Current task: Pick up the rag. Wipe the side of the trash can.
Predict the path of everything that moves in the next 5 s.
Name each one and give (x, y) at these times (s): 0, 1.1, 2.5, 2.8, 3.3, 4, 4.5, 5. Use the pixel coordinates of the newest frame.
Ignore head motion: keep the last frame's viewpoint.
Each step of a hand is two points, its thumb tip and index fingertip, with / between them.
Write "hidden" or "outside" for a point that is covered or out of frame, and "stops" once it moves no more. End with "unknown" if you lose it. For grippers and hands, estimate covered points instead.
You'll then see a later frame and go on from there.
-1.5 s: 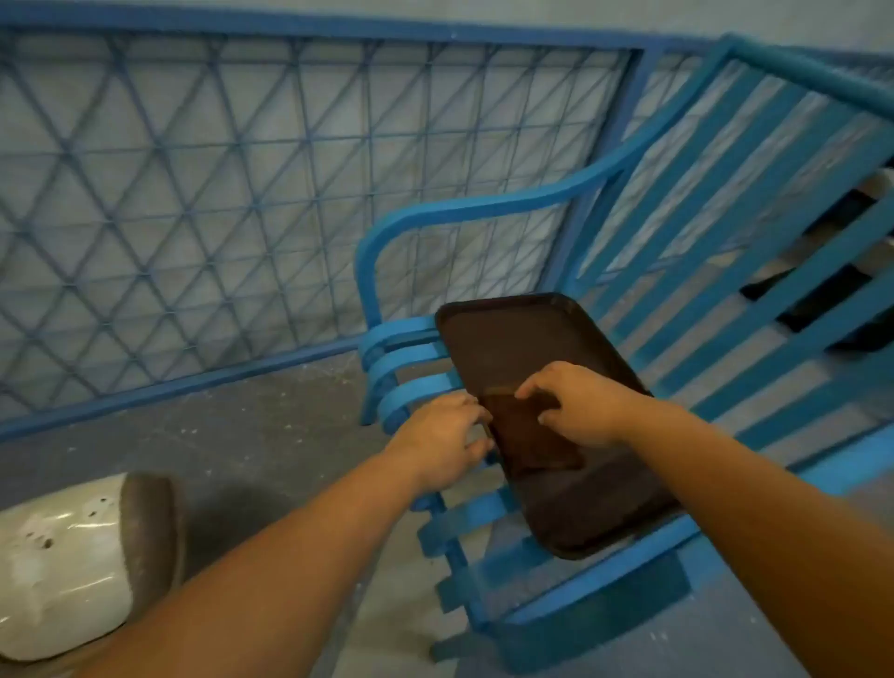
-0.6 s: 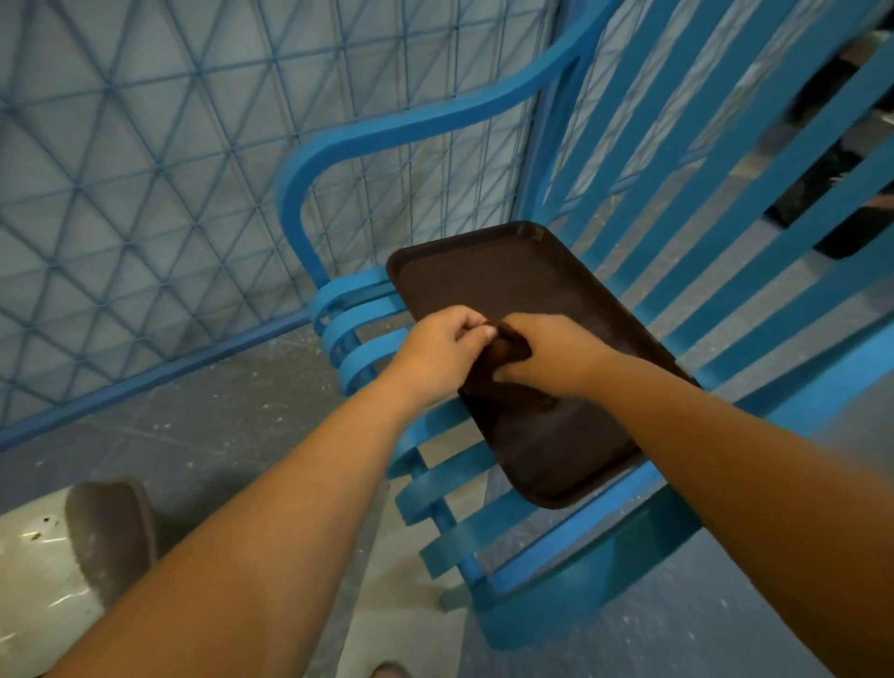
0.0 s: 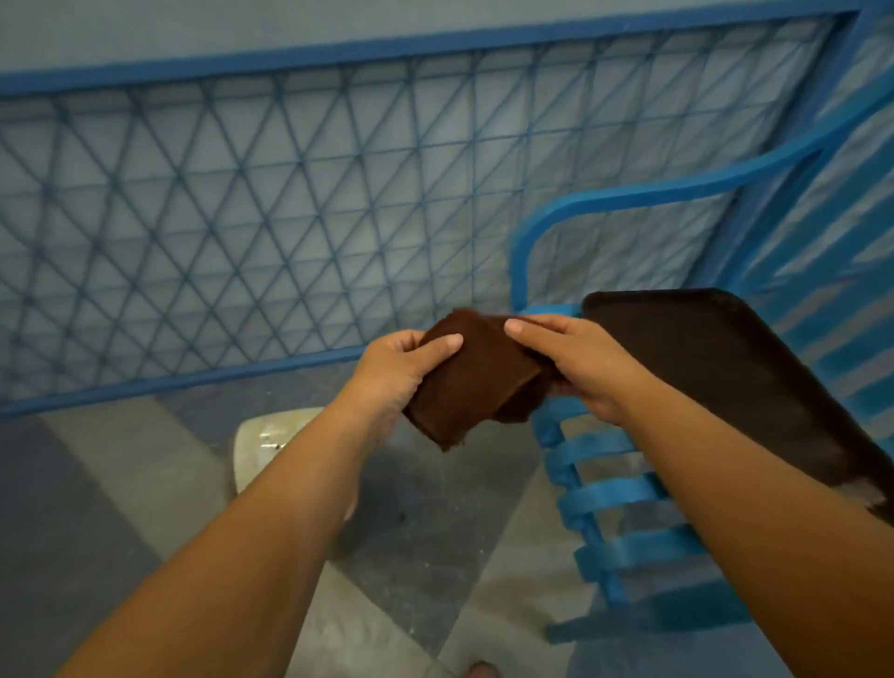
dark brown rag: (478, 377) (386, 517) (334, 531) (298, 597) (280, 618) (308, 561) (321, 545) (321, 584)
small brown trash can with cream swing lid: (286, 461) (286, 461) (275, 503) (276, 503) (275, 501) (273, 498) stops
left hand: (460, 338)/(449, 352) (242, 539)/(242, 548) (254, 570)/(240, 556) (255, 568)/(241, 553) (257, 563)/(243, 550) (259, 560)/(243, 548) (259, 559)/(243, 543) (242, 559)/(212, 574)
right hand: (504, 328)/(499, 332) (387, 497)/(400, 499) (345, 490)/(347, 485) (310, 556)/(315, 545) (294, 581)/(301, 542) (325, 524)/(333, 492) (338, 513)/(338, 481) (340, 556)/(364, 527)

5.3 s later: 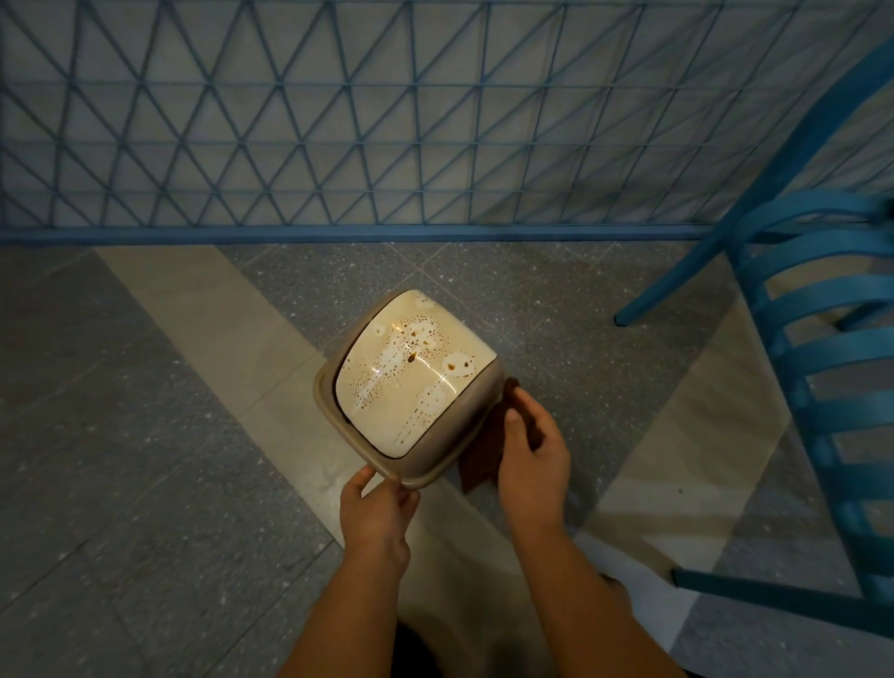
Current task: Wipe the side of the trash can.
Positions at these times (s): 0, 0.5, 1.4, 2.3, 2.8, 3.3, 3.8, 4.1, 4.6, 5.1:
dark brown rag: (487, 440) (436, 448) (483, 415) (501, 500) (459, 454) (508, 447) (499, 417) (482, 402) (502, 433) (472, 507)
left hand: (405, 475)/(377, 463) (412, 481)/(386, 458) (405, 478)/(381, 460) (355, 443)/(325, 432) (438, 495)/(439, 414) (444, 443)/(430, 403) (453, 445)/(451, 394) (454, 467)/(450, 400) (440, 475)/(443, 402) (368, 467)/(324, 463)
right hand: (510, 413)/(514, 386) (422, 478)/(409, 439) (495, 402)/(495, 372) (515, 455)/(516, 451) (458, 470)/(455, 435) (521, 415)/(529, 398) (510, 403)/(515, 379) (483, 407)/(484, 383) (516, 405)/(511, 389) (501, 467)/(499, 459)

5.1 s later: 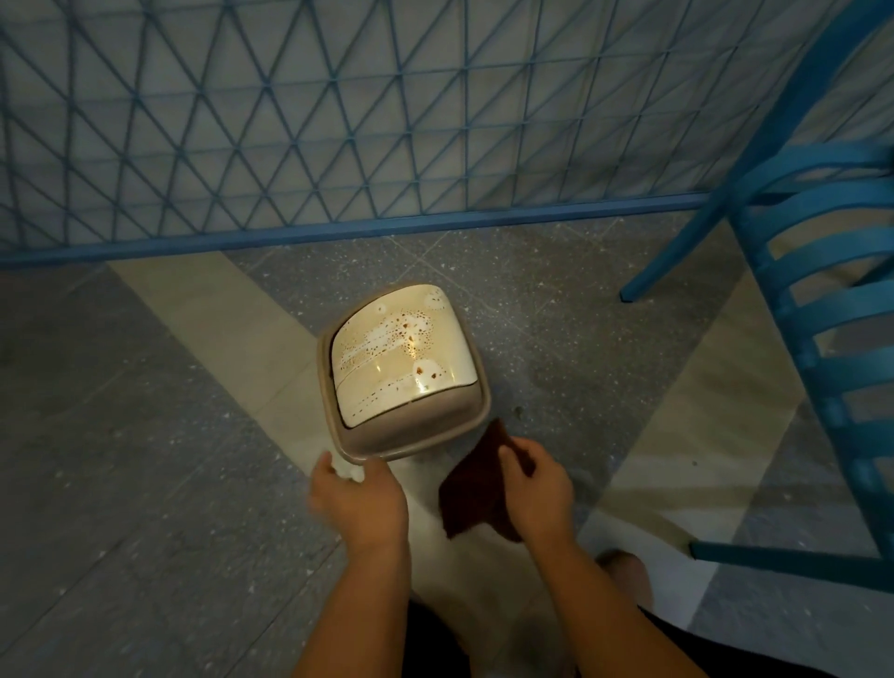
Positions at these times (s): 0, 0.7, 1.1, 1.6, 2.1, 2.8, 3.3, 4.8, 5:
dark brown rag: (478, 486) (438, 463) (495, 449) (442, 465) (435, 482) (453, 455) (476, 428) (488, 417) (478, 438)
small brown trash can with cream swing lid: (404, 372) (403, 370) (379, 374) (378, 373) (379, 373) (392, 373) (388, 363) (383, 368) (382, 371)
left hand: (373, 452)/(332, 452) (433, 447)/(432, 437) (376, 445)/(366, 441) (418, 451)/(396, 443) (415, 453)/(393, 443) (408, 455)/(386, 440) (388, 446)/(387, 440) (364, 446)/(357, 439) (383, 445)/(383, 441)
right hand: (505, 447)/(502, 439) (447, 458)/(435, 436) (501, 420)/(499, 406) (444, 429)/(447, 419) (433, 444)/(428, 446) (457, 418)/(455, 428) (487, 398)/(487, 382) (497, 380)/(497, 381) (492, 403)/(490, 402)

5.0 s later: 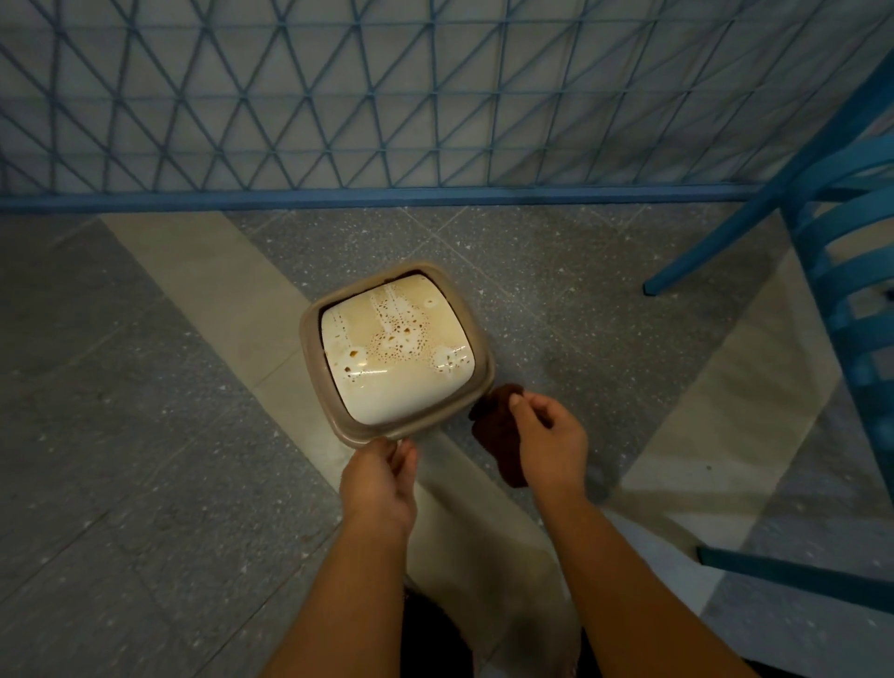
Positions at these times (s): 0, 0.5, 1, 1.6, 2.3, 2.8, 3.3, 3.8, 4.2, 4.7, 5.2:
dark brown rag: (499, 433) (471, 441) (470, 429) (494, 415) (490, 457) (473, 479) (495, 421) (495, 468) (468, 431) (468, 389) (463, 396)
small brown trash can with cream swing lid: (397, 354) (399, 354) (408, 361) (414, 357) (391, 358) (397, 367) (407, 369) (408, 364) (403, 357) (407, 356) (411, 356)
left hand: (395, 435)/(394, 429) (413, 429)/(390, 416) (425, 437)/(409, 419) (430, 438)/(414, 428) (380, 426)/(354, 422) (432, 450)/(405, 438) (425, 449)/(400, 439) (408, 444)/(384, 430) (394, 435)/(361, 416) stops
right hand: (516, 398)/(514, 396) (482, 397)/(484, 388) (478, 411)/(482, 400) (458, 428)/(459, 418) (497, 417)/(495, 412) (476, 447)/(478, 439) (493, 382)/(498, 381) (512, 433)/(515, 431) (476, 382)/(485, 361) (471, 362)/(472, 348) (471, 364)/(472, 360)

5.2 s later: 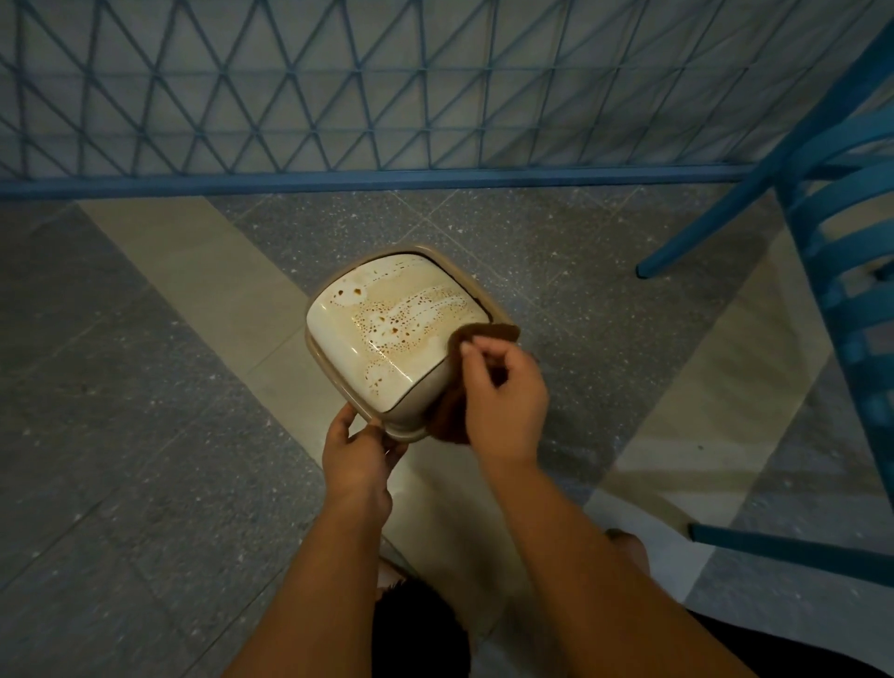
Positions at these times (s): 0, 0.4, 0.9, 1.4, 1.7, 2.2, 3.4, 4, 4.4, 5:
dark brown rag: (458, 380) (464, 419) (474, 422) (493, 431) (509, 391) (515, 361) (403, 434) (514, 406) (490, 433) (465, 424)
small brown trash can with cream swing lid: (405, 341) (409, 341) (408, 337) (404, 331) (404, 331) (404, 330) (412, 324) (410, 328) (405, 329) (393, 335)
left hand: (385, 420)/(357, 398) (386, 417)/(360, 399) (379, 411)/(355, 393) (374, 418)/(370, 407) (374, 415)/(365, 406) (375, 411)/(365, 403) (383, 414)/(375, 401) (374, 413)/(367, 401) (423, 414)/(424, 406) (427, 412)/(410, 398)
right hand: (466, 347)/(467, 344) (483, 380)/(482, 374) (483, 380)/(480, 375) (499, 389)/(502, 379) (511, 373)/(517, 332) (529, 383)/(519, 334) (426, 476)/(402, 431) (527, 398)/(517, 354) (520, 389)/(506, 403) (478, 367)/(471, 380)

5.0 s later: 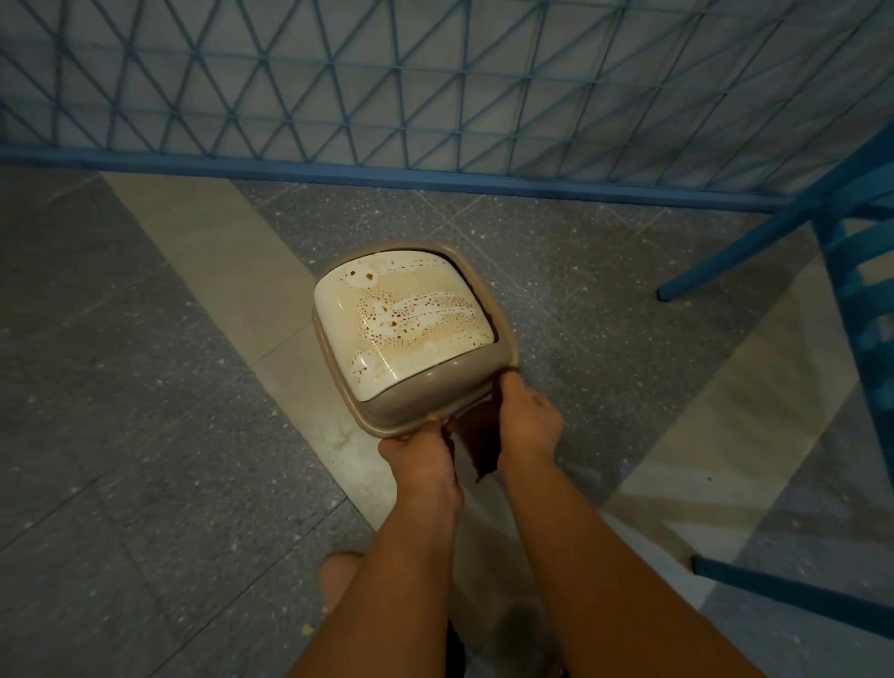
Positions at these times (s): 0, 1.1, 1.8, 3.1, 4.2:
dark brown rag: (481, 435) (475, 444) (499, 430) (461, 458) (490, 441)
left hand: (442, 418)/(427, 403) (436, 413)/(418, 401) (435, 429)/(433, 424) (411, 425)/(398, 414) (411, 425)/(390, 415)
right hand: (498, 377)/(490, 390) (480, 393)/(477, 408) (496, 371)/(497, 392) (470, 404)/(463, 419) (491, 384)/(490, 403)

